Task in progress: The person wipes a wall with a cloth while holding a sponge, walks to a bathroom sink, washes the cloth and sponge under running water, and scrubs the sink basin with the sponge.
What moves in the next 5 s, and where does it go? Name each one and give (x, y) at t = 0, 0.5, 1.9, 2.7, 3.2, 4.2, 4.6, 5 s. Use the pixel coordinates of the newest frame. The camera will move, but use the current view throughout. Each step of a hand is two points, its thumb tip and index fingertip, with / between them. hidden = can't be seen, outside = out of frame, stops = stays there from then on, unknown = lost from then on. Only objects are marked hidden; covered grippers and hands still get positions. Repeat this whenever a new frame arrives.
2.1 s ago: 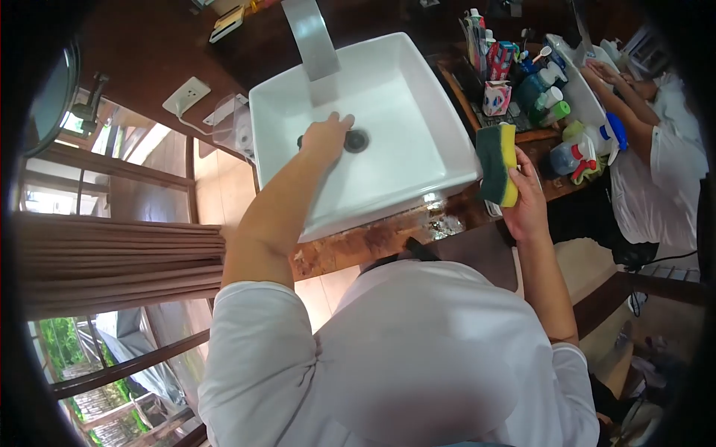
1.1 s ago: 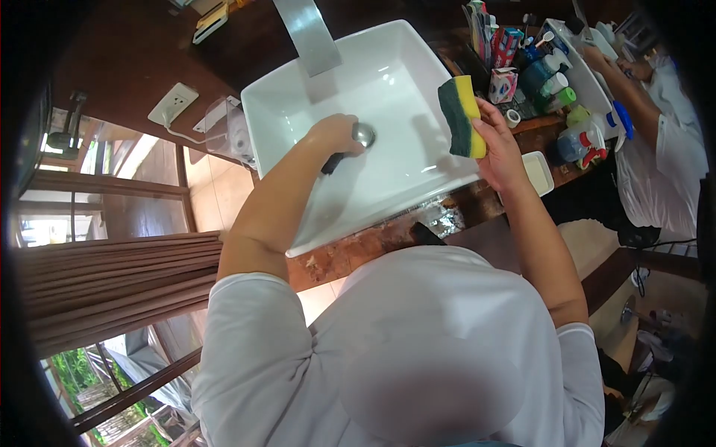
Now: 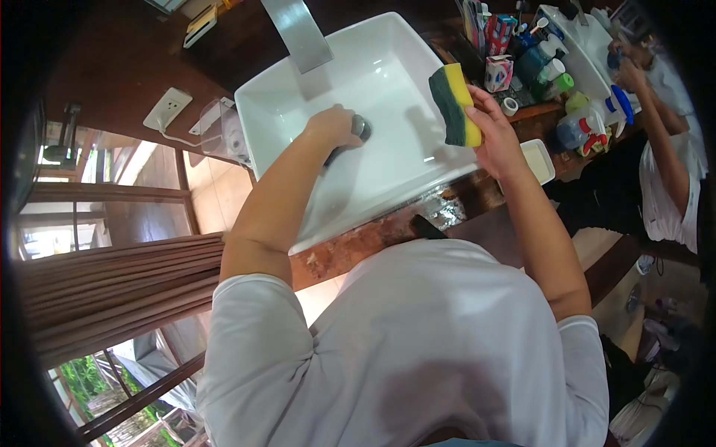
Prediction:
yellow and green sponge: (454, 105) (457, 102) (439, 108) stops
dark gray cloth: (332, 155) (317, 149) (335, 153) (329, 146) (338, 161) (331, 155) (327, 150) (324, 157)
round metal drain stopper: (359, 126) (337, 124) (357, 122) (344, 122) (362, 127) (354, 118) (347, 100) (349, 125)
left hand: (357, 144)/(349, 120) (343, 123)/(339, 121) (358, 133)/(353, 114) (349, 107)/(351, 118) (364, 138)/(350, 117) (355, 132)/(357, 109) (337, 120)/(356, 86) (349, 148)/(353, 115)
right hand: (470, 107)/(464, 87) (473, 104)/(466, 86) (451, 109)/(446, 92) stops

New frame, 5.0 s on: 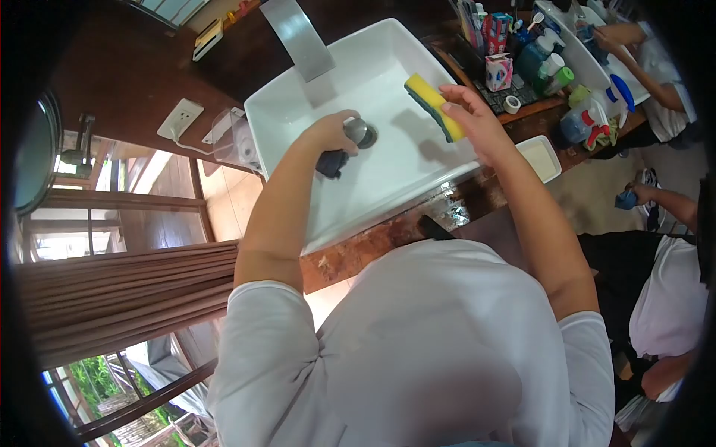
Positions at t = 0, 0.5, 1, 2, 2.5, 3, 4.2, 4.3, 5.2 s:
dark gray cloth: (331, 162) (334, 162) (342, 163) (346, 162) (339, 165) (345, 166) (339, 165) (339, 164) (350, 163)
round metal drain stopper: (355, 130) (358, 130) (367, 132) (368, 131) (363, 133) (369, 133) (364, 132) (363, 131) (371, 130)
left hand: (355, 152)/(359, 120) (359, 150)/(359, 119) (365, 151)/(359, 122) (368, 149)/(357, 130) (364, 152)/(354, 115) (369, 147)/(364, 123) (356, 151)/(368, 121) (356, 150)/(371, 122) (376, 146)/(356, 138)

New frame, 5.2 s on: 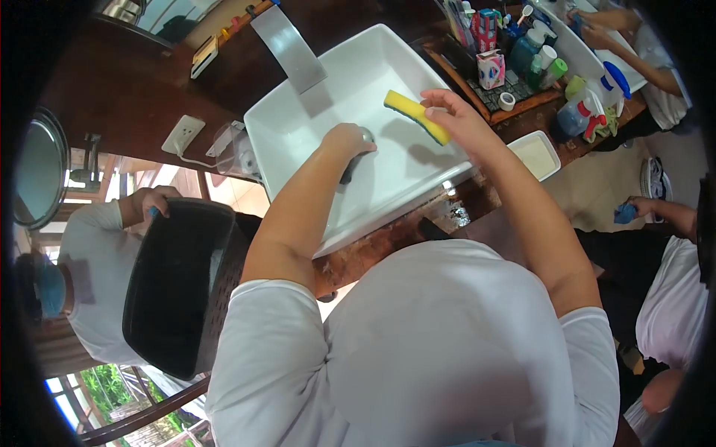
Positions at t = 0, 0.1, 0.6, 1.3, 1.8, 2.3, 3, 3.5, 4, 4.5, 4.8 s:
yellow and green sponge: (417, 116) (418, 116) (420, 119) (418, 120) (418, 118) (419, 111) (425, 106) (415, 146) stops
dark gray cloth: (349, 170) (349, 169) (342, 172) (304, 187) (339, 168) (344, 171) (343, 168) (340, 166) (418, 106) (425, 98) (428, 96)
round metal drain stopper: (367, 136) (367, 137) (360, 139) (358, 140) (364, 141) (364, 143) (365, 137) (364, 138) (364, 145) (355, 138) (348, 138)
left hand: (373, 152)/(354, 145) (375, 153)/(354, 144) (367, 150)/(342, 130) (326, 170)/(333, 133) (358, 154)/(363, 134) (359, 160)/(370, 129) (370, 148)/(356, 132) (365, 130)/(345, 113) (375, 133)/(376, 118) (352, 134)/(356, 122) (342, 131)/(350, 125)
right hand: (428, 112)/(422, 98) (428, 112)/(422, 97) (427, 112)/(420, 98) (429, 110)/(421, 95) (430, 110)/(422, 95) (437, 102)/(447, 69) (440, 100)/(445, 73) (417, 151)/(417, 131) (420, 128)/(422, 98) (423, 122)/(430, 90) (428, 122)/(435, 90)

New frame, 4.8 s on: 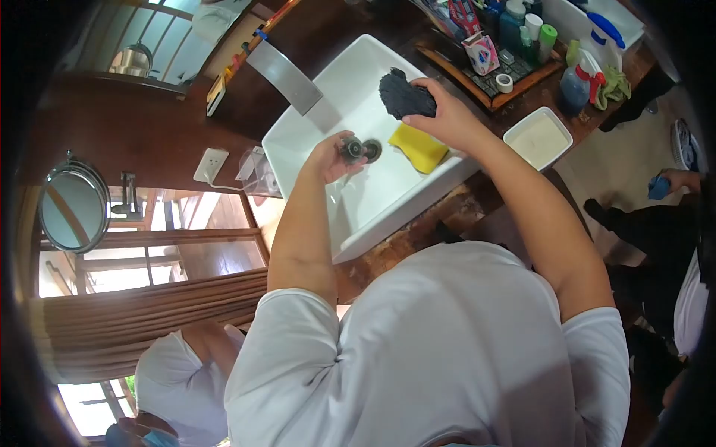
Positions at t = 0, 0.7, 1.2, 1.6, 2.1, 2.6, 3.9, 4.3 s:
round metal drain stopper: (351, 149) (370, 147) (371, 148) (371, 149) (369, 147) (374, 148) hidden (374, 152)
left hand: (345, 143)/(353, 137) (373, 156)/(368, 138) (373, 158)/(366, 136) (370, 159)/(367, 138) (373, 153)/(365, 135) (377, 158)/(370, 146) (382, 162)/(380, 145) (376, 158)/(368, 136)

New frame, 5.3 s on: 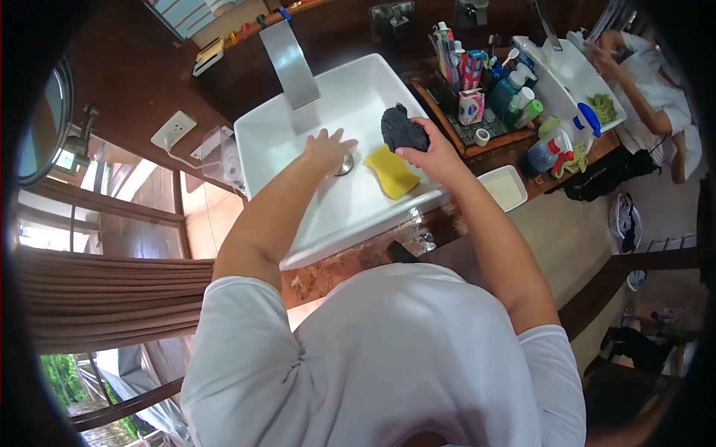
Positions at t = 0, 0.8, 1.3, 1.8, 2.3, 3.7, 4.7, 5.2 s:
yellow and green sponge: (392, 172) (396, 172) (346, 121) (327, 216) (380, 153) (355, 178) (333, 201) (333, 201)
dark gray cloth: (404, 131) (409, 127) (407, 128) (406, 130) (416, 125) (485, 269) (332, 126) (349, 127)
left hand: (344, 171)/(344, 147) (400, 198)/(403, 170) (347, 133)/(353, 118) (324, 223)/(321, 214) (376, 168)/(382, 141) (379, 166)/(377, 167) (339, 87)/(349, 91) (338, 96)/(341, 96)
right hand: (400, 153)/(410, 122) (404, 148)/(416, 122) (402, 149)/(414, 123) (401, 152)/(410, 124) (410, 155)/(427, 122) (475, 282)/(492, 264) (320, 153)/(333, 141) (346, 142)/(357, 125)

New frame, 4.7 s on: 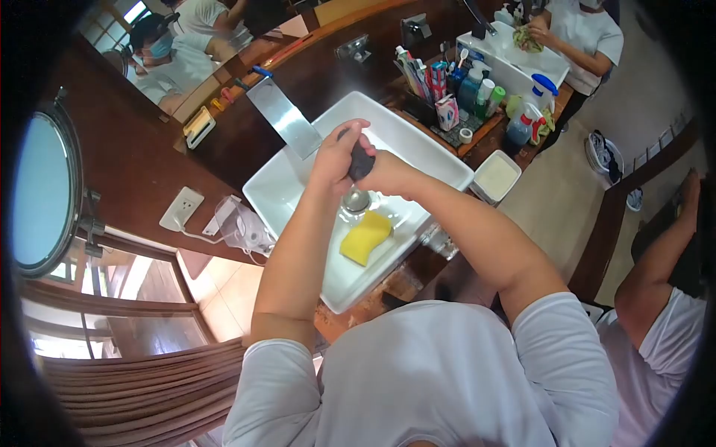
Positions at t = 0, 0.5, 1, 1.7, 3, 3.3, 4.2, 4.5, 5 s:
yellow and green sponge: (366, 237) (366, 237) (366, 237) (366, 237) (366, 237) (371, 234) (301, 223) (304, 229) (297, 225)
dark gray cloth: (359, 160) (361, 161) (335, 177) (364, 136) (395, 180) (396, 148) (354, 267) (376, 237) (294, 203)
left hand: (359, 124)/(366, 125) (344, 136)/(346, 135) (307, 165)/(321, 166) (358, 171)/(369, 131) (364, 170)/(378, 151) (374, 238)/(364, 203) (305, 227)/(277, 210) (312, 234)/(281, 216) (305, 232)/(273, 217)
right hand: (356, 187)/(360, 175) (362, 175)/(365, 158) (320, 89)/(317, 79) (363, 145)/(356, 147) (373, 189)/(377, 188) (396, 169)/(393, 136) (354, 271)/(341, 264) (376, 231)/(365, 233) (306, 229)/(296, 226)

